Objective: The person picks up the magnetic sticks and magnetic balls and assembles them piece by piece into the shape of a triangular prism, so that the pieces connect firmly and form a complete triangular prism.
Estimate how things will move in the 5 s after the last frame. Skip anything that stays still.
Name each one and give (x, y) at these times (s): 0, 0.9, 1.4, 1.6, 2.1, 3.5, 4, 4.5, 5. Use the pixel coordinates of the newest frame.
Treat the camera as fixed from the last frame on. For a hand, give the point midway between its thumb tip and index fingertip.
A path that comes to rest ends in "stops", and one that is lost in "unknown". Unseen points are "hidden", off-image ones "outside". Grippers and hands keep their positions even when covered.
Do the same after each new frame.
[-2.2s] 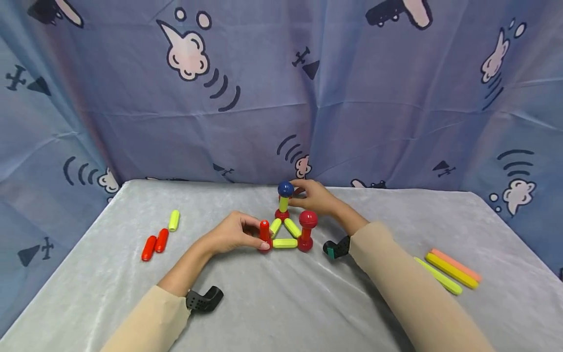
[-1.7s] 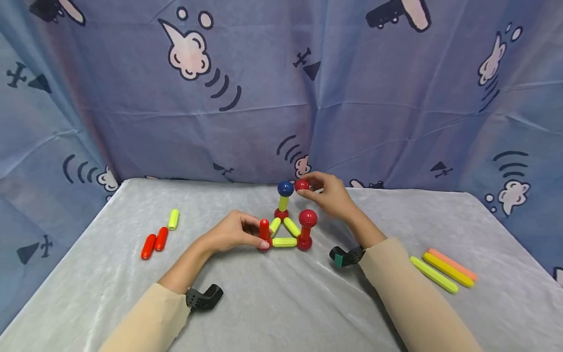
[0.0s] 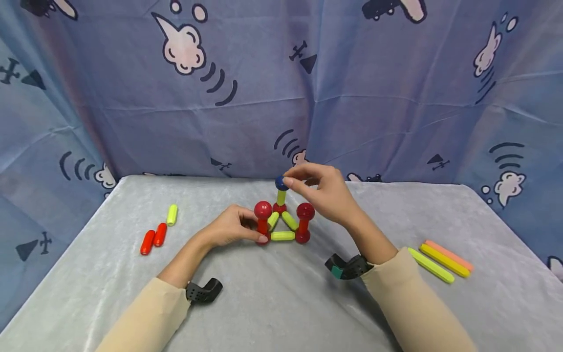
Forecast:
magnetic stick-and-ball prism frame: (282, 220) (282, 219) (289, 211) stops
red magnetic ball: (263, 209) (264, 211) (300, 211) (303, 208) (303, 208) (310, 201) stops
short yellow-green magnetic stick: (172, 214) (172, 214) (172, 214) (172, 214) (172, 214) (205, 195) (196, 196) (237, 180) (287, 182)
short red magnetic stick: (160, 235) (160, 235) (160, 235) (160, 235) (160, 235) (194, 216) (192, 245) stops
left hand: (275, 235) (274, 236) (299, 236) (303, 232) (255, 218) (221, 193) (211, 197) (253, 185) (301, 188)
right hand: (296, 181) (313, 229) (318, 214) (322, 215) (308, 227) (312, 225) stops

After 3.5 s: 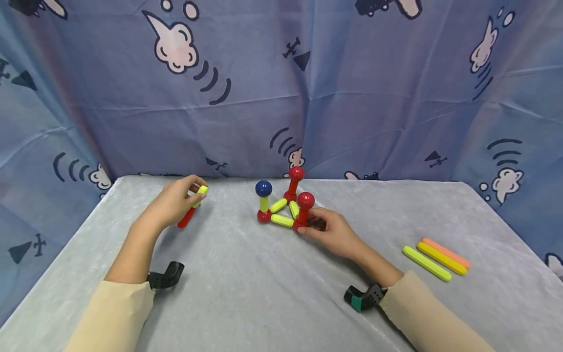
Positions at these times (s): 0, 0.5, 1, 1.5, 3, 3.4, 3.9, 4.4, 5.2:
magnetic stick-and-ball prism frame: (285, 206) (285, 207) (285, 207) (285, 207) (289, 206) (288, 206) (303, 200) (310, 201) (309, 200)
red magnetic ball: (306, 200) (305, 201) (305, 201) (305, 201) (308, 197) (309, 197) (323, 179) (318, 171) (318, 170)
short yellow-green magnetic stick: (200, 196) (192, 196) (232, 180) (282, 181) (288, 195) (288, 195) (313, 189) (324, 184) (324, 183)
short red magnetic stick: (186, 217) (184, 246) stops
left hand: (216, 193) (207, 197) (248, 184) (296, 187) (298, 198) (281, 214) (303, 223) (315, 228) (256, 206)
right hand: (309, 225) (308, 224) (308, 224) (309, 225) (311, 222) (312, 221) (330, 204) (335, 208) (326, 221)

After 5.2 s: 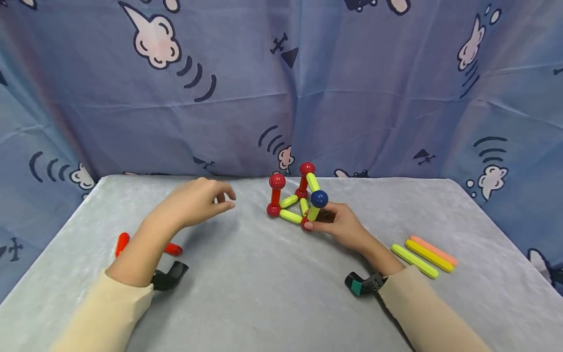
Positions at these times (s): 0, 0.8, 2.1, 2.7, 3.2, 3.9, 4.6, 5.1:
short red magnetic stick: (173, 249) (173, 249) (261, 213) (299, 185) (299, 191) stops
left hand: (244, 206) (163, 250) (277, 219) (310, 187) (311, 196) (314, 198) (315, 198) (304, 198)

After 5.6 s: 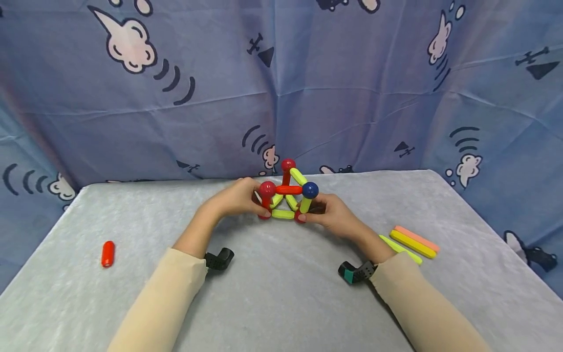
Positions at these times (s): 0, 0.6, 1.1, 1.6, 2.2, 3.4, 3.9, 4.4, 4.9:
magnetic stick-and-ball prism frame: (287, 198) (295, 191) (294, 183) (295, 183) (289, 187) (270, 199) stops
red magnetic ball: (288, 165) (277, 167) (277, 167) (276, 167) (269, 175) (250, 196) stops
short yellow-green magnetic stick: (298, 177) (296, 167) (291, 160) (292, 161) (283, 165) (258, 181) stops
short red magnetic stick: (289, 190) (307, 180) (310, 167) (309, 167) (301, 169) (278, 179) stops
left hand: (279, 211) (301, 217) (316, 209) (276, 190) (283, 197) (265, 218) (257, 220) (164, 220) (128, 243)
right hand: (308, 212) (319, 204) (320, 200) (314, 200) (311, 205) (295, 215) stops

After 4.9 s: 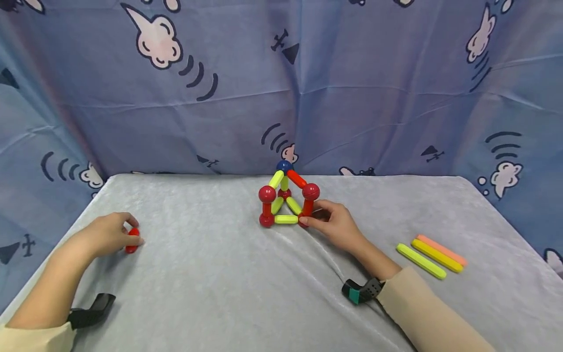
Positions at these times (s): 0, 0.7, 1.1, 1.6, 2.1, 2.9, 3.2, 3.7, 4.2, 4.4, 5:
red magnetic ball: (267, 195) (267, 195) (267, 195) hidden hidden hidden (267, 194) (280, 192) stops
short red magnetic stick: (133, 241) (195, 197) (259, 181) (291, 186) (288, 193) (289, 194) (289, 194) (298, 188) stops
long yellow-green magnetic stick: (421, 261) (421, 261) (421, 261) (421, 261) (421, 261) (421, 261) (421, 261) (421, 261) (413, 257) (410, 256) (365, 233)
left hand: (149, 233) (211, 200) (274, 184) (304, 189) (302, 197) (300, 198) (290, 199) (297, 197) stops
right hand: (312, 215) (311, 216) (311, 218) (311, 219) (312, 218) (312, 219) (312, 218) (330, 208) (396, 242) (418, 255) (373, 234)

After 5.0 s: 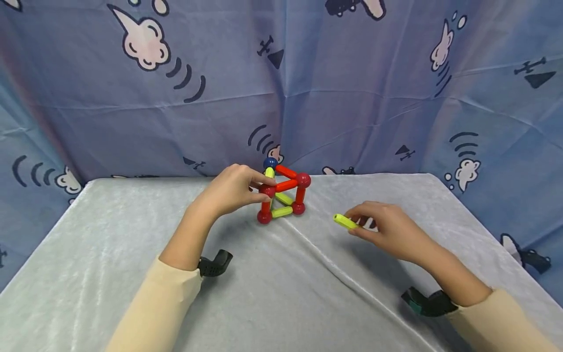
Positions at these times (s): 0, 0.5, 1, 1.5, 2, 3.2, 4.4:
red magnetic ball: (268, 191) (268, 192) (267, 191) (267, 191) (267, 191) (278, 195) (298, 182)
short yellow-green magnetic stick: (269, 174) (271, 174) (268, 173) (270, 172) (268, 172) hidden (281, 183)
short red magnetic stick: (287, 172) (284, 170) (285, 171) (287, 170) (285, 171) (280, 169) (268, 170)
short red magnetic stick: (287, 185) (279, 190) (285, 184) (286, 184) (285, 184) (289, 181) (285, 171)
long yellow-green magnetic stick: (350, 224) (290, 186) (288, 196) (285, 200) (287, 203) (290, 198) hidden
right hand: (356, 226) (302, 193) (298, 200) (293, 203) (310, 195) (312, 197) (305, 204)

